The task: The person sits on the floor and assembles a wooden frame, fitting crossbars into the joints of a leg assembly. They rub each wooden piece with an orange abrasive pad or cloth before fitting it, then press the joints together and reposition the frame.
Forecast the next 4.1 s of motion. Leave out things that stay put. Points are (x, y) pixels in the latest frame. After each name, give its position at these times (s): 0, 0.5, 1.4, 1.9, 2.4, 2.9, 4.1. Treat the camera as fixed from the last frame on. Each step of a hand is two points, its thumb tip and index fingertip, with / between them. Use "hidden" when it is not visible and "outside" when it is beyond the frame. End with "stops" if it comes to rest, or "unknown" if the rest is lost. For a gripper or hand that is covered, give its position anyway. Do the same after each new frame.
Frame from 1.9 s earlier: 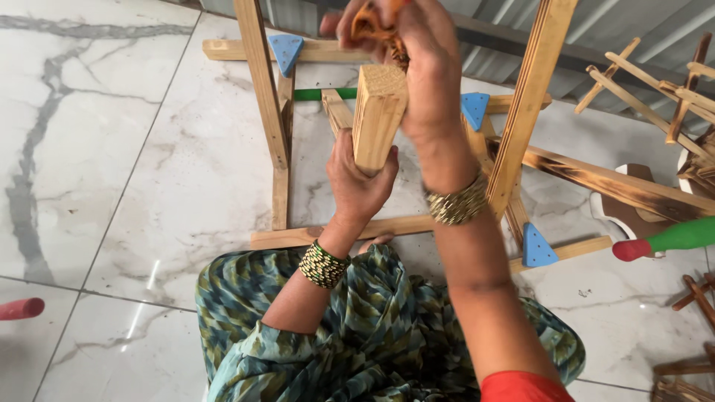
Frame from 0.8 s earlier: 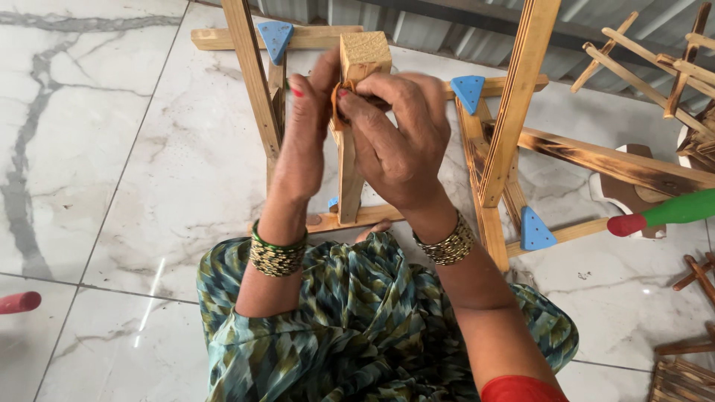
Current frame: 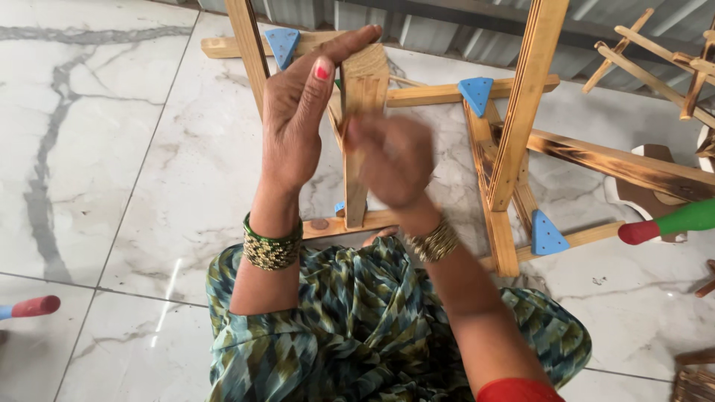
wooden leg frame with blue triangle bracket: (353, 140) (350, 137) (358, 138) (357, 140) (359, 141) (362, 141) (373, 151)
orange cloth: (351, 134) (362, 57) (375, 144) (376, 154) (349, 70) (346, 197) hidden
left hand: (324, 67)/(361, 39) (323, 60)/(340, 40) (331, 58)/(342, 64) (337, 52)/(344, 54) (289, 63)/(379, 58) (290, 48)/(400, 63) (416, 128)/(375, 107)
right hand: (356, 135)/(353, 128) (379, 64)/(375, 57) (381, 148)/(378, 137) (380, 155)/(377, 144) (363, 53)/(346, 46) (344, 207)/(336, 197) (419, 159)/(418, 155)

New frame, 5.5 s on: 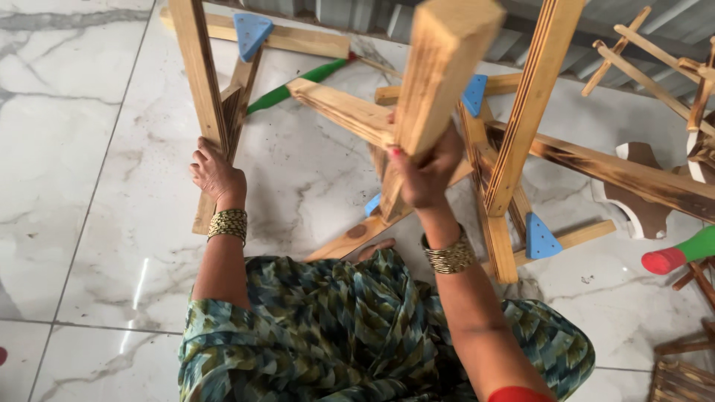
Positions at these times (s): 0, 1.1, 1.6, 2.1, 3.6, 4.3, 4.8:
wooden leg frame with blue triangle bracket: (404, 140) (429, 91) (474, 125) (470, 113) (469, 125) (461, 121) (469, 120)
orange cloth: hidden (436, 48) (484, 83) hidden (429, 115) (364, 137) (480, 101)
wooden leg frame with blue triangle bracket: (218, 134) (199, 132) (199, 143) (200, 155) stops
green rolling pin with red tips: (293, 87) (246, 115) (256, 184) stops
left hand: (228, 171)/(198, 138) (208, 166)/(172, 127) (219, 176)/(169, 146) (369, 158)/(350, 125) (416, 140)/(426, 125) (354, 162)/(369, 157) (460, 148)/(464, 138)
right hand: (402, 142)/(414, 105) (453, 70)/(439, 53) (528, 117)/(504, 87) unknown

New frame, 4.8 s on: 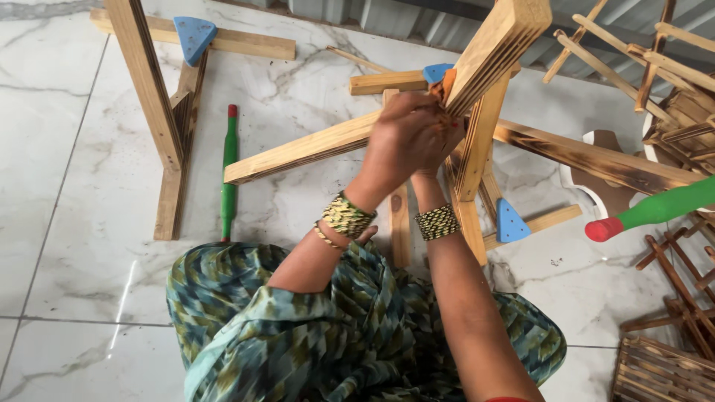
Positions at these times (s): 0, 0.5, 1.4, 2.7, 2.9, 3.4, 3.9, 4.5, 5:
orange cloth: (444, 87) (390, 104) (338, 123) (437, 82) (354, 112) (424, 104) (307, 158) (240, 172) (361, 116)
left hand: (427, 134)/(430, 123) (379, 113)/(386, 92) (343, 139)/(344, 125) (421, 108)/(430, 101) (347, 127)/(356, 122) (406, 154)/(421, 135) (308, 171)/(311, 161) (240, 164)/(241, 161) (353, 123)/(356, 113)
right hand: (459, 116)/(442, 98) (442, 120)/(443, 102) (454, 122)/(441, 100) (456, 116)/(440, 95) (459, 120)/(452, 101) (451, 116)/(432, 106) (452, 123)/(446, 104) (458, 132)/(445, 108) (458, 132)/(462, 105)

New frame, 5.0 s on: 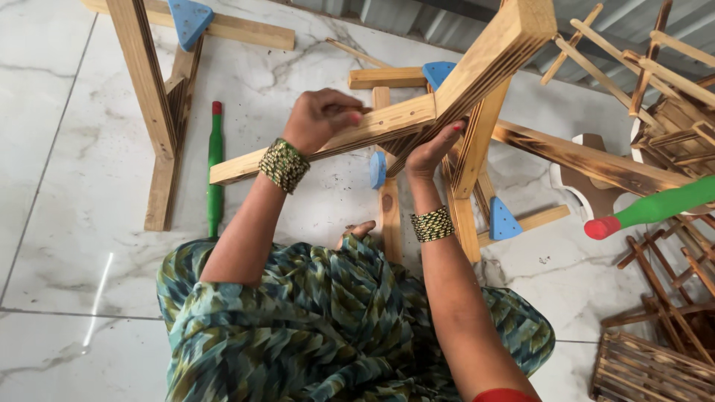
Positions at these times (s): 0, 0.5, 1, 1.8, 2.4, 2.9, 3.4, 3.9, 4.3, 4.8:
wooden leg frame with blue triangle bracket: (436, 112) (439, 116) (443, 123) (446, 118) (431, 115) (415, 112) (414, 111) (409, 110) (418, 111) (414, 103)
orange cloth: (360, 111) (436, 91) (436, 101) (227, 158) (405, 88) (470, 31) (543, 16) (419, 111) (411, 104) (421, 92)
left hand: (352, 117)/(355, 107) (425, 95)/(435, 86) (435, 96)/(442, 92) (228, 154)/(232, 150) (403, 97)/(409, 92) (472, 75)/(479, 50) (507, 60)/(536, 34) (420, 141)/(434, 123) (404, 137)/(413, 122) (397, 84)/(393, 92)
right hand: (454, 130)/(458, 104) (459, 133)/(458, 106) (463, 138)/(459, 112) (462, 138)/(462, 108) (450, 134)/(437, 110) (420, 123)/(411, 104) (417, 123)/(414, 105) (409, 107)/(404, 97) (416, 154)/(433, 128) (437, 111)/(444, 89)

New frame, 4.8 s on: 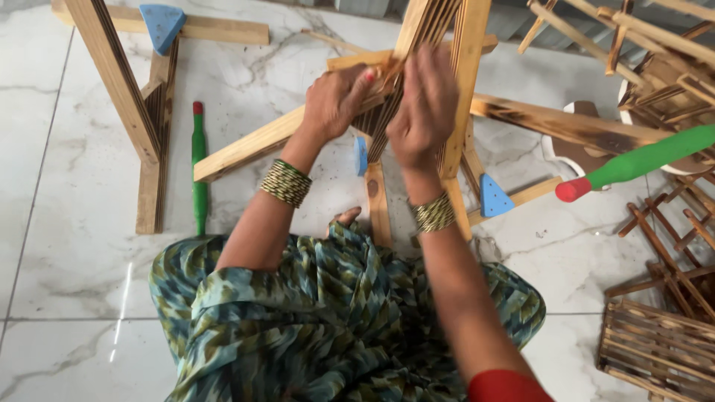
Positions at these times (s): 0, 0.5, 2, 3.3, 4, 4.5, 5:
orange cloth: (390, 71) (370, 123) (404, 44) hidden (361, 162) (374, 164) (378, 160)
left hand: (367, 66)/(368, 76) (359, 81)/(355, 97) (369, 114)/(337, 109) (367, 113)/(332, 108) (368, 111)/(334, 107) stops
right hand: (408, 90)/(411, 65) (389, 127)/(383, 120) (428, 63)/(433, 54) (324, 121)/(325, 111) (379, 164)/(375, 162) (370, 169)/(370, 164) (386, 153)/(388, 155)

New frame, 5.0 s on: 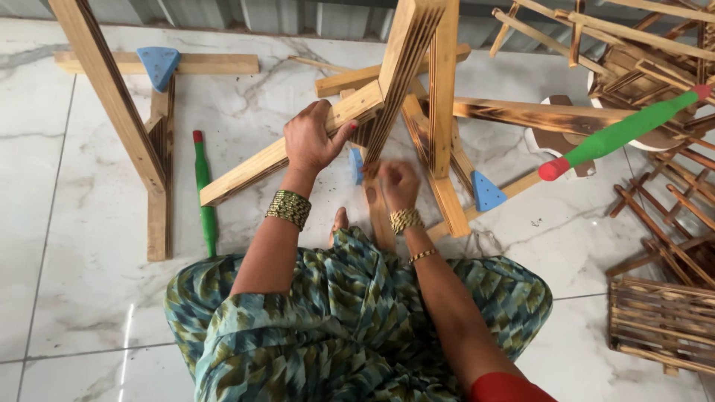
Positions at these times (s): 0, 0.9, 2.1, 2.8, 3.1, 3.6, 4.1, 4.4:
orange cloth: (373, 170) hidden (380, 171) (371, 203) (373, 180) (383, 140) (376, 107) (364, 134)
right hand: (380, 162)/(382, 164) (397, 132)/(394, 127) (377, 169)/(377, 163) (381, 219)/(376, 219) (375, 192)/(372, 187) (390, 142)/(387, 139) (397, 94)/(393, 86) (383, 120)/(380, 115)

